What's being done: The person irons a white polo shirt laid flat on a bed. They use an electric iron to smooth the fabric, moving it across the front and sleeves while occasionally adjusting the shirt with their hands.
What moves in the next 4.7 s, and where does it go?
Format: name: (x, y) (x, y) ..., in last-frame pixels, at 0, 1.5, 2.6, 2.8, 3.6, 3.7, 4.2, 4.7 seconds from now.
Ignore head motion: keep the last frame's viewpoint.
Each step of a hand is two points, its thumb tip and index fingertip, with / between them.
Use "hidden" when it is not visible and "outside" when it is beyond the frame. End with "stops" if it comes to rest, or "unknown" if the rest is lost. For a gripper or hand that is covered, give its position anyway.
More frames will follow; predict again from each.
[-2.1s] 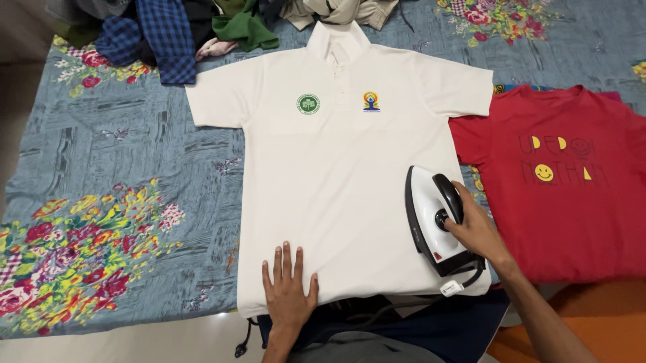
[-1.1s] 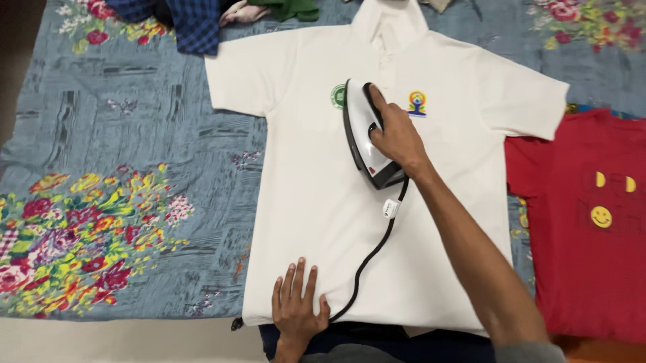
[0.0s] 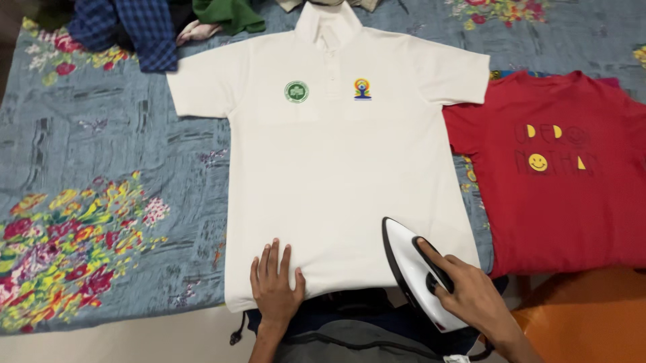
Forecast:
black and white electric iron: (424, 274) (446, 208) (457, 260) (441, 228) (358, 220) (342, 230) (311, 245) (442, 235)
left hand: (296, 270)/(287, 247) (355, 244)/(350, 213) (326, 289)/(326, 254) (307, 270)/(298, 239) (276, 269)/(261, 241) stops
right hand: (435, 288)/(418, 233) (451, 206)/(457, 164) (464, 270)/(468, 221) (445, 229)/(448, 182) (363, 221)/(345, 176) (347, 231)/(326, 188) (319, 250)/(296, 205) (455, 245)/(466, 194)

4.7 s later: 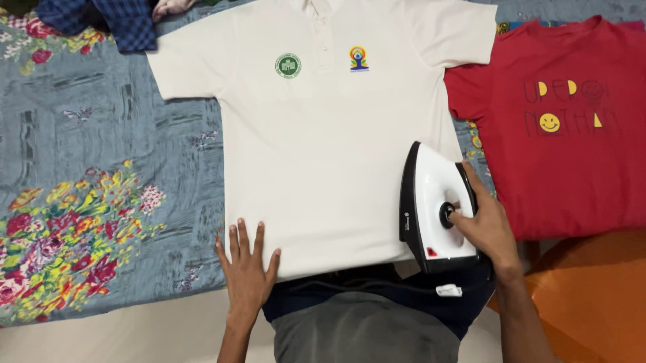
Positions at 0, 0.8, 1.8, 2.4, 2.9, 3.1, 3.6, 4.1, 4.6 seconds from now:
black and white electric iron: (440, 210) (502, 202) (562, 222) (311, 199) (85, 161) (135, 165) (148, 177) (126, 186) (126, 186)
left hand: (277, 253)/(259, 225) (278, 253)/(259, 226) (275, 255)/(257, 229) (338, 295)/(328, 272) (244, 305)/(231, 291) (243, 311)/(233, 296) (233, 321)/(209, 308) (331, 289)/(330, 272) (419, 253)/(426, 235)
right hand: (453, 219)/(464, 167) (512, 234)/(570, 177) (565, 269)/(629, 228) (340, 232)/(339, 181) (130, 192)/(104, 174) (163, 197)/(170, 169) (172, 215)/(182, 175) (421, 248)/(444, 233) (480, 239)/(481, 231)

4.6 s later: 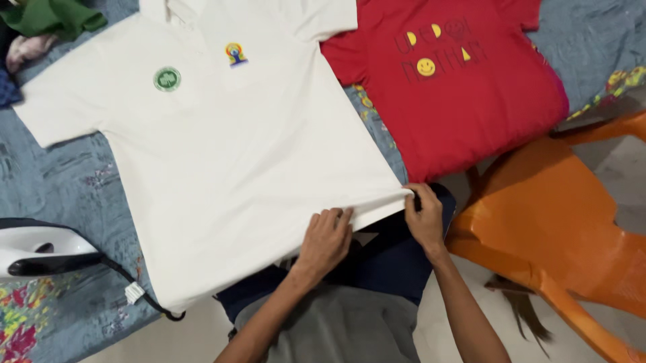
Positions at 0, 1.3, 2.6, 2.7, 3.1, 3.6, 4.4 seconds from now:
black and white electric iron: (40, 249) (40, 249) (40, 249) (40, 249) (40, 249) (40, 249) (8, 259)
white polo shirt: (234, 137) (251, 142) (244, 145) (247, 151) (251, 143) (229, 154) (180, 177)
left hand: (349, 229)/(350, 210) (307, 250)/(297, 231) (166, 322)/(163, 321) (167, 325)/(164, 323) (186, 313)/(181, 311) (130, 306)/(93, 320) (143, 306)/(122, 305)
right hand: (407, 196)/(405, 189) (423, 211)/(423, 197) (422, 201)/(421, 200) (427, 203)/(427, 201) (425, 205)/(427, 203) unknown

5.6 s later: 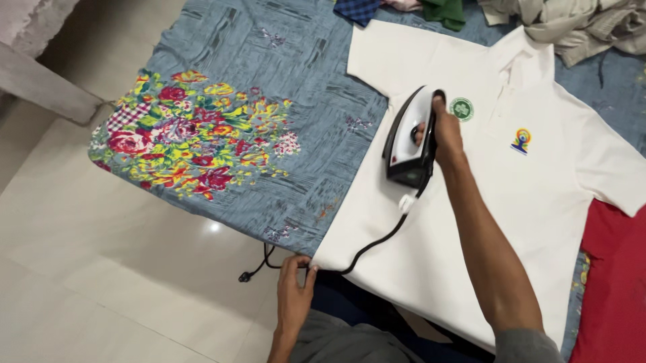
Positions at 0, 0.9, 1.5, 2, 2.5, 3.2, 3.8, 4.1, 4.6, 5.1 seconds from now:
black and white electric iron: (414, 137) (403, 155) (367, 249) (361, 268) (480, 295) outside outside (535, 340) (451, 284) (512, 330)
left hand: (314, 268)/(307, 264) (312, 279)/(310, 278) (315, 285)/(315, 281) (312, 301)/(315, 279) (308, 316)/(322, 292) (532, 342)/(567, 327) outside outside (405, 278)/(409, 259) (392, 269)/(395, 240)
right hand: (438, 101)/(426, 118) (421, 126)/(410, 142) (387, 225)/(377, 238) (377, 266)/(369, 263) (498, 310)/(491, 299) outside outside (557, 352)/(549, 353) (470, 286)/(462, 286) (527, 339)/(526, 338)

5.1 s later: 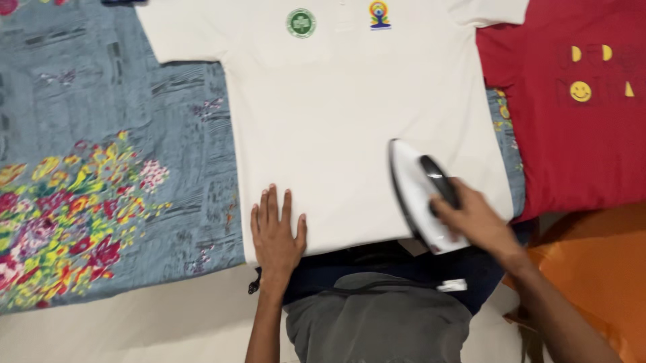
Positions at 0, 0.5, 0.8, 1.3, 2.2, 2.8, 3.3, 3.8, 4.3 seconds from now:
black and white electric iron: (426, 197) (510, 213) (422, 164) (470, 124) (476, 189) (386, 97) (343, 203) (290, 81) (301, 202)
white polo shirt: (356, 101) (356, 101) (356, 101) (356, 101) (356, 101) (356, 101) (337, 100) (349, 108) (341, 105)
left hand: (301, 216)/(287, 190) (302, 211)/(285, 183) (343, 177)/(326, 143) (342, 179)/(326, 147) (306, 237)/(286, 210) (259, 257)/(237, 248) (243, 263)/(223, 257) (242, 272)/(229, 267) (239, 274)/(233, 271)
right hand: (432, 200)/(438, 197) (523, 207)/(521, 214) (427, 157)/(437, 131) (475, 107)/(494, 69) (479, 200)/(500, 154) (387, 97)/(389, 47) (362, 203)/(324, 167) (295, 76)/(273, 25) (321, 199)/(268, 177)

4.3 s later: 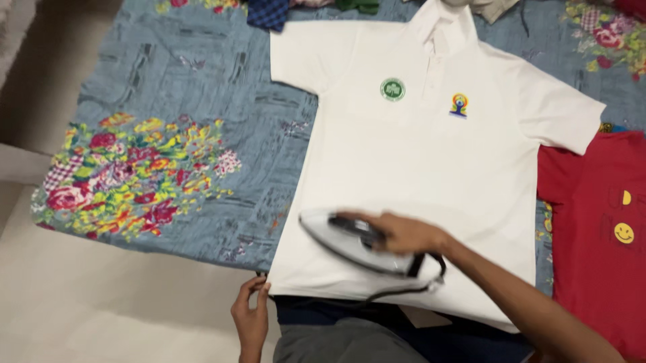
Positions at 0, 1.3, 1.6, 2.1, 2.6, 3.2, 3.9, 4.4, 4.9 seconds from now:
black and white electric iron: (358, 242) (508, 292) (421, 289) (562, 348) (469, 249) (539, 306) (490, 199) (520, 307) (501, 235)
white polo shirt: (414, 169) (427, 169) stops
left hand: (267, 285)/(262, 280) (317, 243)/(323, 230) (357, 234)/(366, 208) (339, 248)/(335, 221) (337, 248)/(334, 220) (336, 247)/(333, 221) stops
right hand: (377, 247)/(338, 209) (503, 311)/(528, 265) (418, 307)/(425, 254) (561, 357)/(598, 325) (472, 250)/(488, 209) (542, 313)/(565, 279) (494, 195)/(510, 161) (524, 311)/(544, 276) (508, 234)/(519, 200)

